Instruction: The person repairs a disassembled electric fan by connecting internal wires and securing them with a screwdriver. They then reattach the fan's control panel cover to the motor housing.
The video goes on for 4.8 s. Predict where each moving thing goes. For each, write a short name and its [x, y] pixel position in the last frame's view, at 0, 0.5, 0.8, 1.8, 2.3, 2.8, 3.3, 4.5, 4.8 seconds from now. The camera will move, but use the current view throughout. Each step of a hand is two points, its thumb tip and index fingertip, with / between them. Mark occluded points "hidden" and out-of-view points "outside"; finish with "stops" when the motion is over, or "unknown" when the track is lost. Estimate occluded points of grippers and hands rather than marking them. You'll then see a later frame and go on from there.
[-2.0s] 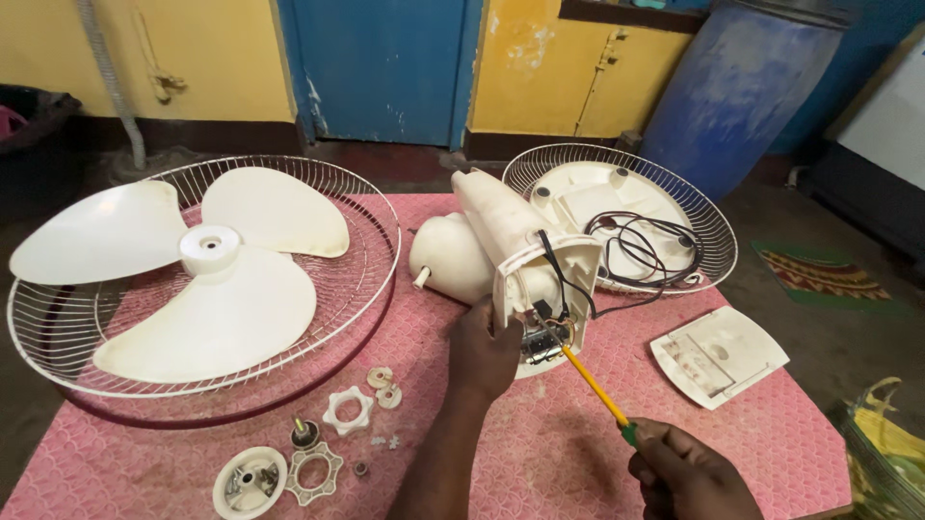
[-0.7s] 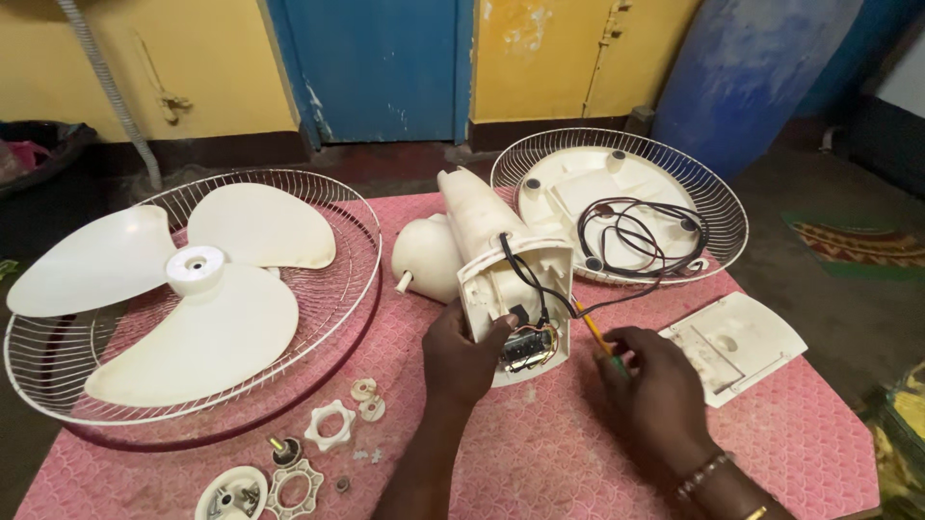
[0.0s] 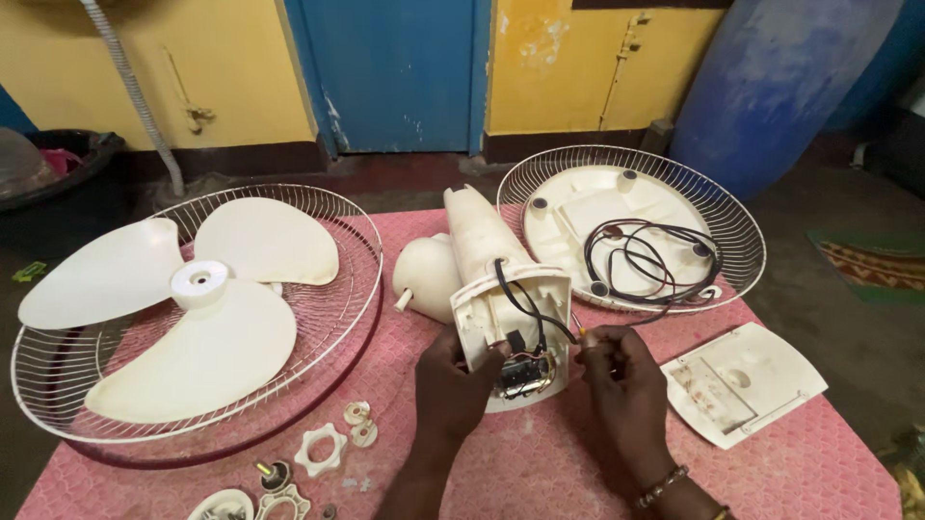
white control panel cover with knob: [743, 383] [743, 383] [743, 383] [743, 383] [743, 383] [743, 383] [743, 383] [724, 396] [708, 385]
right hand: [589, 345]/[588, 339] [564, 353]/[569, 343] [564, 351]/[575, 334] [563, 247]/[563, 240] [557, 300]/[546, 298] [594, 274]/[549, 283] [595, 268]/[560, 293] [771, 446]/[687, 338] [750, 440]/[689, 337]

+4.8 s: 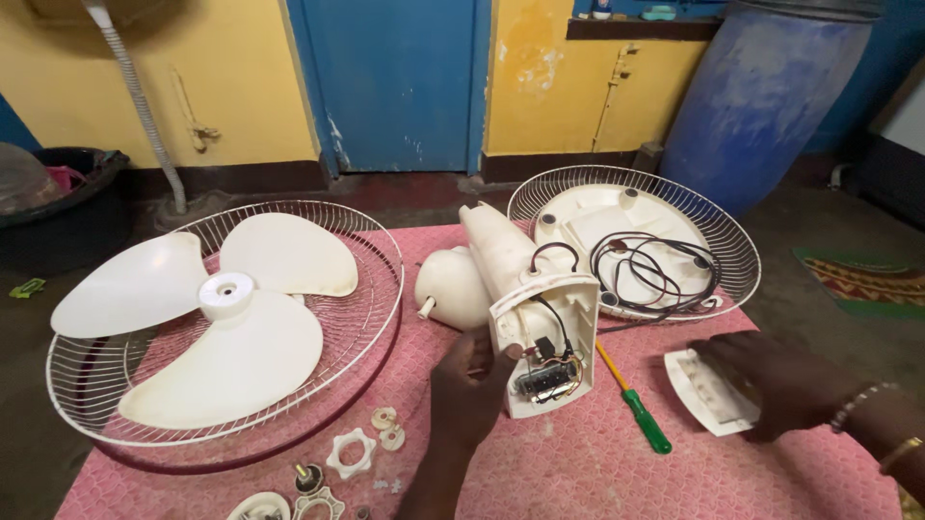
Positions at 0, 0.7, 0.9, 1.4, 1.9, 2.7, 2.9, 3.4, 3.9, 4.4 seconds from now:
white control panel cover with knob: [715, 387] [600, 437] [593, 441] [600, 427] [618, 417] [558, 478] [561, 479] [564, 425] [641, 353] [582, 371]
left hand: [516, 348]/[502, 329] [540, 387]/[509, 374] [593, 475]/[538, 366] outside/[556, 368] outside/[542, 377] outside/[508, 448] outside/[531, 438] [440, 366]/[428, 318] [449, 344]/[449, 370] [479, 347]/[473, 343]
right hand: [754, 441]/[692, 344] [638, 470]/[590, 384] [623, 483]/[591, 396] [596, 484]/[576, 403] [587, 460]/[586, 361] [604, 452]/[583, 385] outside/[552, 420] [589, 485]/[583, 387] [611, 411]/[661, 328] [553, 437]/[612, 345]

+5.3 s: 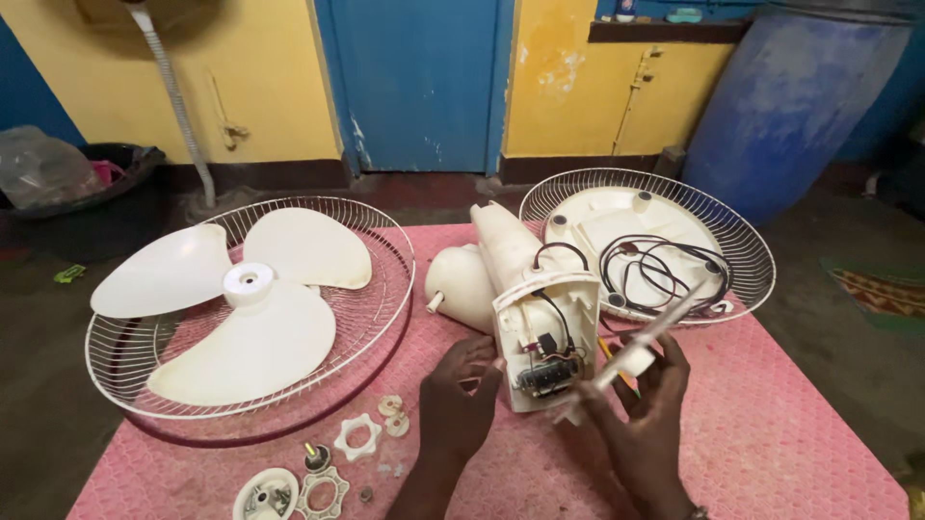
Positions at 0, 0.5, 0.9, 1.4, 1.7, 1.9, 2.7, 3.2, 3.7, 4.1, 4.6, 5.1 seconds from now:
white control panel cover with knob: [636, 351] [649, 365] [585, 357] [563, 348] [558, 348] [553, 346] [549, 345] [542, 348] [542, 350] [545, 349] [541, 353] [546, 347]
right hand: [588, 385]/[660, 333] [686, 380]/[628, 340] [528, 398]/[614, 347] [509, 387]/[600, 343] [511, 392]/[593, 342] [510, 392]/[588, 340] [509, 393]/[582, 337] [549, 376]/[586, 342] [575, 356]/[570, 329] [575, 354]/[571, 327] [568, 387]/[589, 369] [525, 394]/[598, 343]

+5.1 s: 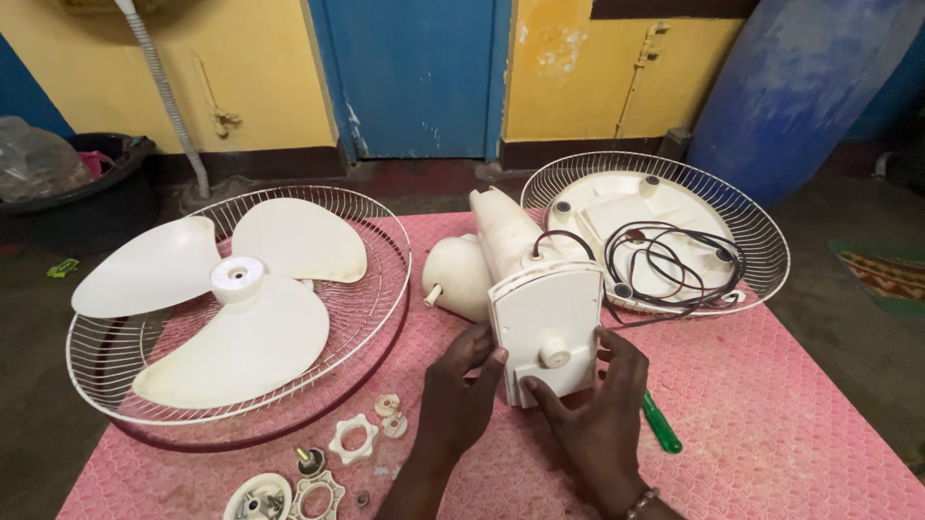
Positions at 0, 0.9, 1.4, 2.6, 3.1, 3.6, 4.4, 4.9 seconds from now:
left hand: [499, 353]/[494, 321] [503, 347]/[492, 302] [506, 309]/[501, 274] [503, 315]/[498, 276] [483, 303]/[497, 276] [490, 309]/[495, 288] stops
right hand: [528, 385]/[603, 331] [531, 342]/[584, 295] [532, 346]/[572, 313] [536, 366]/[566, 356] [543, 369]/[565, 353] [546, 371]/[568, 352] [537, 367]/[561, 354] [537, 368]/[558, 354]

